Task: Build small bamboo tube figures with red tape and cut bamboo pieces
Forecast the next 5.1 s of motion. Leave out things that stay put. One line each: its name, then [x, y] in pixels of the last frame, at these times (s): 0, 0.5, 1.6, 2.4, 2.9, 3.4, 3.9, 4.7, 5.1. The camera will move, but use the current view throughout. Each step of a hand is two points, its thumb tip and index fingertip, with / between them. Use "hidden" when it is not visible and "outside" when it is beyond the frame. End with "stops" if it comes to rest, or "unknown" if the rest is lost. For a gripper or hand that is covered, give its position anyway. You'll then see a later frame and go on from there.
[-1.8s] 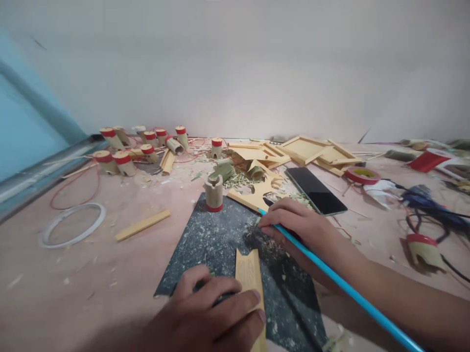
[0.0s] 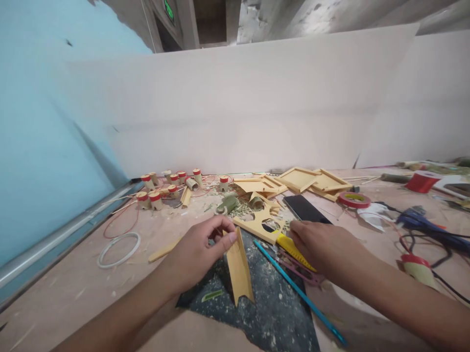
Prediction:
wide notched bamboo strip: [239, 266] [250, 253] [222, 253] [223, 257] [227, 266] [226, 268] [228, 272] [233, 269] [246, 261]
pink-handled snips: [297, 270] [289, 259] [275, 245] [271, 247] [268, 249] [268, 250] [269, 252] [276, 237] [282, 223]
left hand: [239, 234]/[234, 241] [239, 230]/[232, 227] [243, 230]/[239, 250] [249, 233]/[243, 248] [257, 246]/[247, 254] [257, 249]/[246, 258] [256, 246]/[251, 262] [259, 246]/[250, 250] [262, 256]/[257, 282]
right hand: [294, 233]/[297, 244] [288, 259]/[291, 263] [259, 234]/[268, 262] [255, 237]/[264, 266] [255, 239]/[259, 267] [257, 241]/[262, 270] [255, 245]/[263, 274] [253, 246]/[269, 262] [260, 232]/[280, 249]

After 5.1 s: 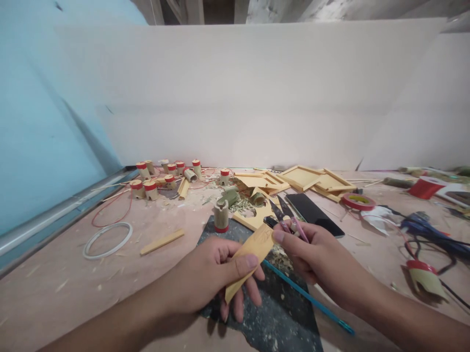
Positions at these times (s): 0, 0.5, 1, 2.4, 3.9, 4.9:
wide notched bamboo strip: [248, 260] [234, 236] [239, 246] [243, 251] [239, 240] [245, 254]
pink-handled snips: [289, 221] [275, 241] [276, 244] stops
left hand: [268, 256]/[259, 282] [248, 227]/[249, 251] [259, 238]/[256, 263] [262, 241]/[260, 270] [257, 238]/[253, 267] [263, 246]/[257, 288]
right hand: [265, 230]/[285, 249] [265, 233]/[270, 264] [263, 236]/[279, 270] [264, 241]/[265, 272] [268, 239]/[270, 273] [259, 253]/[274, 286]

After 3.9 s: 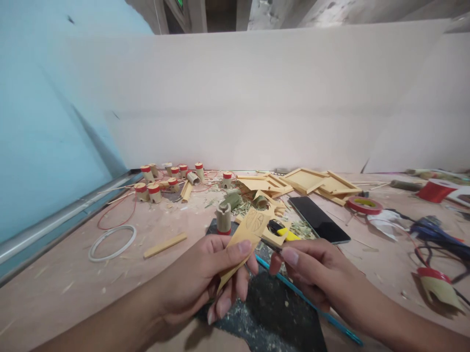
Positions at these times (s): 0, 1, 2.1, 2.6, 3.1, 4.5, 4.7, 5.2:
wide notched bamboo strip: [242, 244] [248, 259] [246, 265] [249, 271] [247, 281] [284, 208] [277, 220] [290, 210]
pink-handled snips: [284, 251] [281, 252] [273, 257] [274, 258] [272, 259] [305, 199] [302, 212] [306, 201]
small pencil-marked bamboo piece: hidden hidden hidden hidden [263, 236] [249, 255] [249, 253] [236, 242]
left hand: [260, 243]/[257, 273] [266, 251]/[260, 294] [265, 252]/[261, 293] [268, 256]/[266, 290] [268, 256]/[269, 292] [254, 265]/[257, 242] [254, 265]/[257, 246] [255, 245]/[252, 240]
right hand: [271, 244]/[274, 279] [263, 258]/[278, 293] [264, 256]/[270, 291] [268, 257]/[274, 292] [265, 258]/[273, 297] [293, 207]/[308, 215] [284, 213]/[300, 226] [299, 208]/[314, 214]

